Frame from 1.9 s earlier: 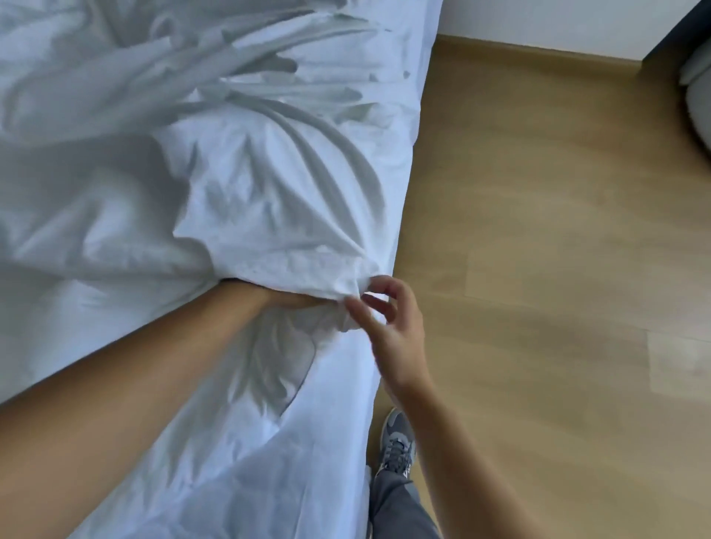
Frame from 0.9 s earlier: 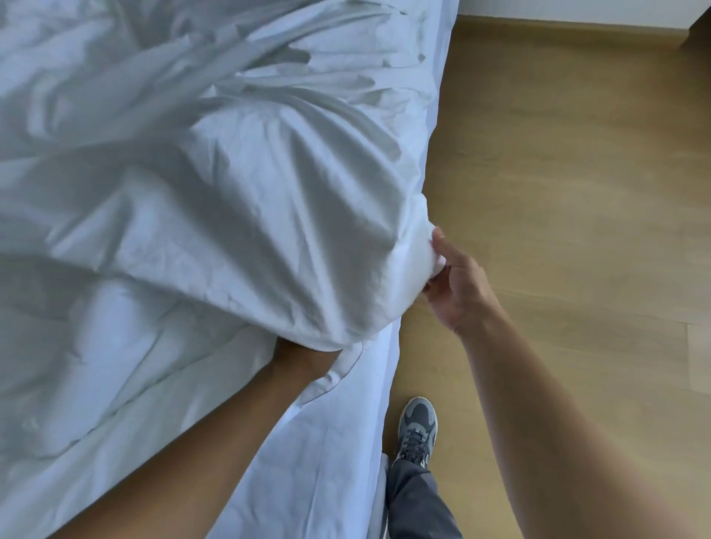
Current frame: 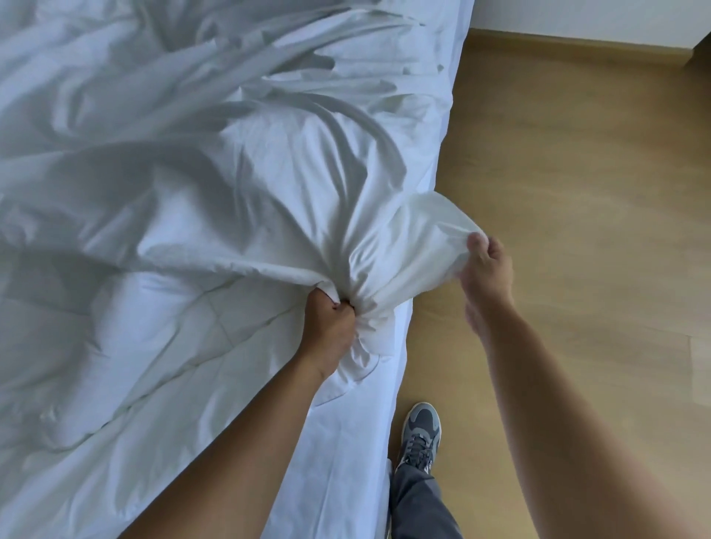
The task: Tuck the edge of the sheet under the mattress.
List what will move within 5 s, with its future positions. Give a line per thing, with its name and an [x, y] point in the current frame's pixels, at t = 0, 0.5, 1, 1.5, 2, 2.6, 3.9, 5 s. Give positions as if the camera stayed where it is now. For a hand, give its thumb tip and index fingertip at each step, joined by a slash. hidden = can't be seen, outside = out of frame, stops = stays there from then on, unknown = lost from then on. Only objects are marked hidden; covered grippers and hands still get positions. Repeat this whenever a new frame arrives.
white duvet cover: [244, 156] [225, 151] [251, 143] [274, 150] [276, 154] [246, 21] outside outside
white quilted duvet insert: [133, 356] [117, 353] [126, 329] [150, 319] [157, 329] outside outside outside
left hand: [342, 311]/[350, 303] [377, 315]/[396, 278] [398, 291]/[392, 276] [393, 278]/[384, 290] [371, 294]/[370, 285] [306, 192]/[301, 194] [245, 46]/[200, 4] outside
right hand: [475, 239]/[462, 253] [409, 240]/[410, 246] [415, 227]/[446, 213] [416, 184]/[438, 184] [380, 237]/[389, 236] [346, 195]/[371, 197] outside outside

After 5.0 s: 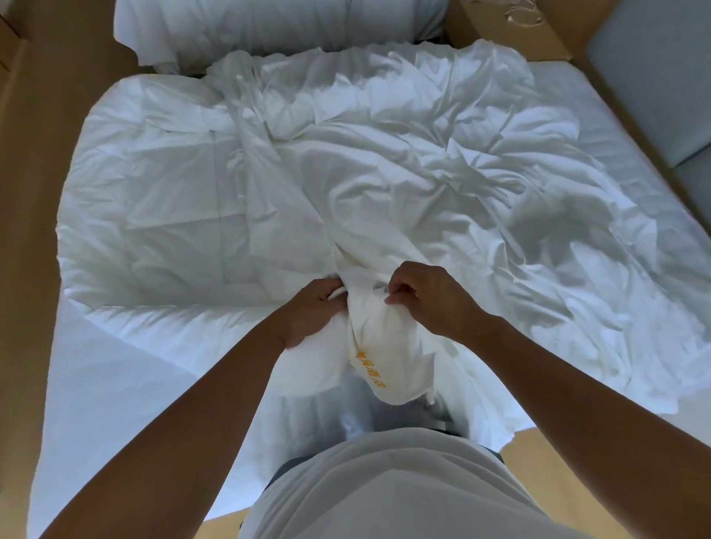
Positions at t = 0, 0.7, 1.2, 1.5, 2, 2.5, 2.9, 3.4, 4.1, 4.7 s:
white duvet cover: [444, 200] [444, 195] [447, 185] [445, 181] [447, 176] [466, 181] [475, 191] [480, 202] [489, 196] [488, 194]
white quilted duvet insert: [167, 211] [176, 202] [177, 194] [186, 192] [185, 196] [191, 189] [190, 194] [176, 198] [199, 199] [188, 202]
left hand: [354, 294]/[365, 286] [378, 310]/[389, 283] [353, 260]/[368, 265] [400, 326]/[416, 278] [385, 276]/[389, 280] [418, 285]/[413, 258] [406, 259]/[426, 241] [405, 295]/[442, 303] [461, 286]/[470, 277] [428, 256]/[435, 244]
right hand: [390, 299]/[395, 299] [411, 284]/[424, 284] [439, 250]/[451, 259] [423, 234]/[428, 239] [443, 243]/[454, 274] [417, 296]/[419, 305] [440, 280]/[440, 316] [446, 278]/[459, 291] [469, 303]/[487, 274] [450, 270]/[465, 258]

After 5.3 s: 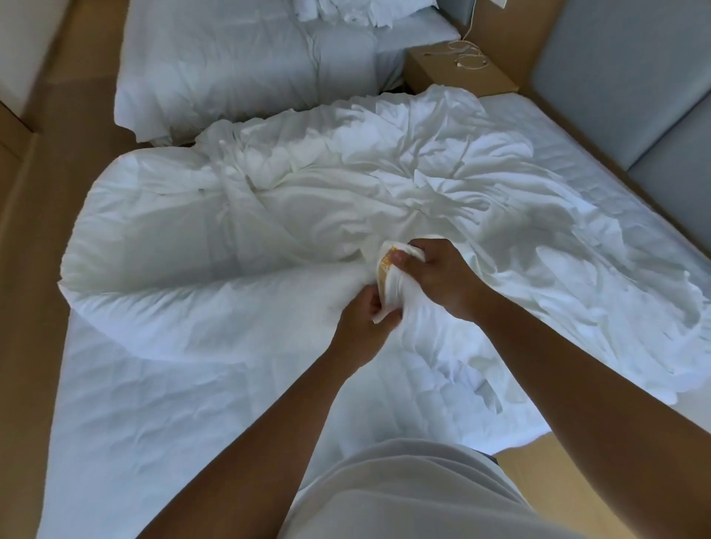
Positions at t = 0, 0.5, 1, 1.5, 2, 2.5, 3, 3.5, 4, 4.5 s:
white duvet cover: [433, 211] [422, 225] [419, 211] [430, 213] [456, 201] [449, 239] [398, 272] [443, 253] [410, 265] [353, 328]
white quilted duvet insert: [178, 250] [168, 278] [172, 275] [188, 274] [231, 247] [201, 271] [115, 305] [168, 295] [151, 292] [112, 312]
left hand: [404, 314]/[398, 300] [362, 386]/[354, 378] [329, 374]/[324, 364] [354, 353]/[355, 330] [384, 345]/[371, 349] [364, 351]/[373, 374] [323, 393]/[335, 403] [359, 380]/[370, 396] [343, 468]/[350, 478] outside
right hand: [391, 253]/[415, 274] [381, 327]/[402, 336] [412, 302]/[443, 301] [446, 318]/[480, 310] [454, 292]/[477, 293] [365, 417]/[362, 372] [355, 415]/[353, 414] [385, 335]/[399, 341] [348, 447]/[371, 482] [280, 528]/[302, 492]

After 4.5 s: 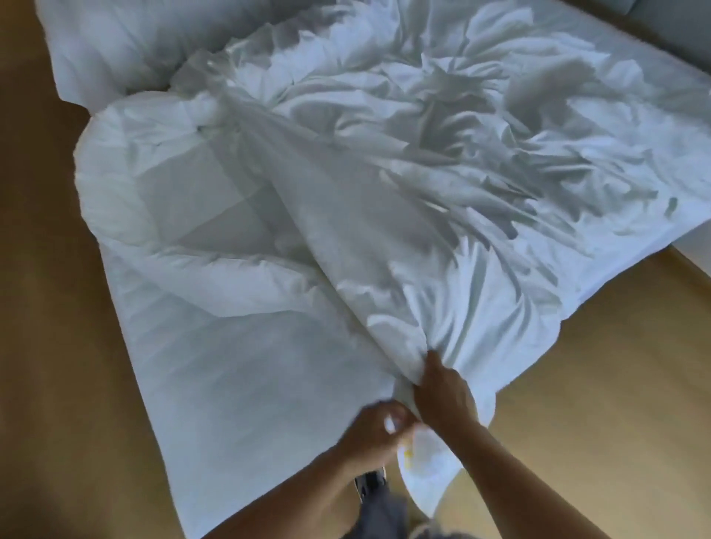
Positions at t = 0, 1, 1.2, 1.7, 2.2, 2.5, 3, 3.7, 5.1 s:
white duvet cover: [455, 167] [351, 220] [328, 171] [298, 161] [255, 98] [247, 87] [205, 48] [197, 35] [232, 44]
white quilted duvet insert: [194, 211] [169, 160] [169, 160] [169, 160] [169, 160] [169, 160] [144, 139] [152, 115] [171, 128]
left hand: [418, 418]/[412, 411] [236, 358]/[227, 370] [238, 245]/[238, 250] [210, 175]/[218, 183] [211, 95]/[226, 98] [214, 92]/[222, 71] [153, 48]/[157, 46] [169, 37]/[171, 27] [190, 67]/[185, 48]
right hand: [428, 380]/[434, 348] [273, 294]/[301, 265] [286, 261]/[289, 258] [199, 257]/[220, 251] [216, 122]/[225, 124] [183, 130]/[191, 137] [158, 84]/[189, 92] [190, 67]/[193, 80] [209, 92]/[222, 95]

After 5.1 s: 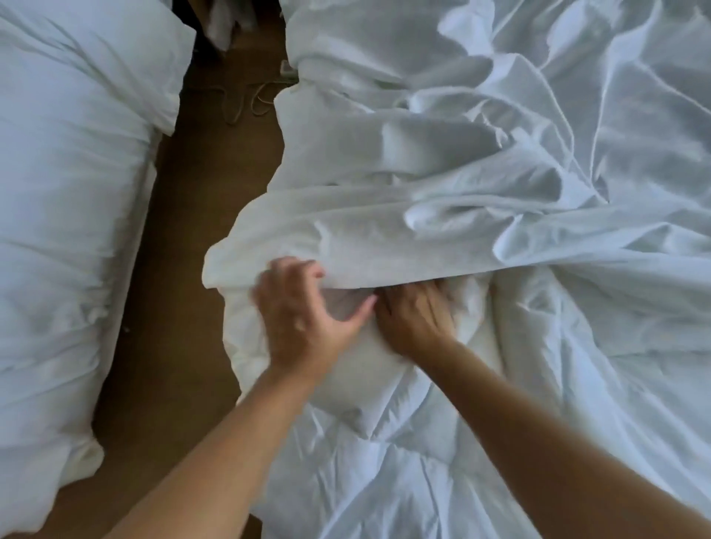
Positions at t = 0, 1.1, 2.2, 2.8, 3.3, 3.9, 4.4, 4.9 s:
white duvet cover: [500, 144] [461, 116] [456, 88] [522, 128] [562, 146] outside outside outside
white quilted duvet insert: [422, 411] [412, 364] [456, 404] [573, 488] outside stops
left hand: [358, 284]/[303, 263] [212, 277]/[207, 294] [261, 269]/[254, 249] [230, 320]/[230, 289] [205, 349]/[202, 320] [643, 528]/[652, 488] outside outside
right hand: [388, 286]/[388, 266] [325, 259]/[330, 258] [308, 288]/[309, 272] [420, 426]/[443, 427] [426, 380]/[438, 384] outside outside outside

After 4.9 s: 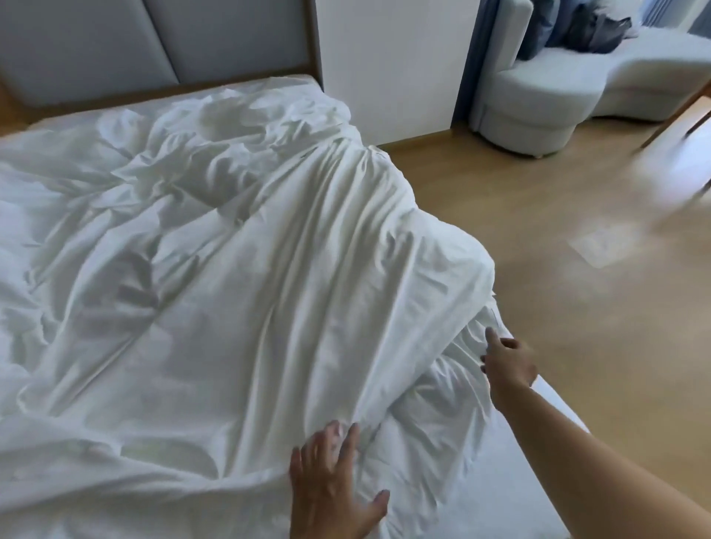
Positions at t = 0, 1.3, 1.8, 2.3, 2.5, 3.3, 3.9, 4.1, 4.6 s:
white duvet cover: [233, 289] [284, 207] [334, 175] [395, 136] [358, 176] [298, 140] [265, 110] [263, 106] [253, 95]
white quilted duvet insert: [428, 445] [167, 508] [197, 509] [248, 510] outside hidden hidden hidden hidden
left hand: [398, 526]/[365, 476] [370, 368]/[368, 381] unknown
right hand: [489, 330]/[486, 346] [541, 304]/[552, 315] unknown

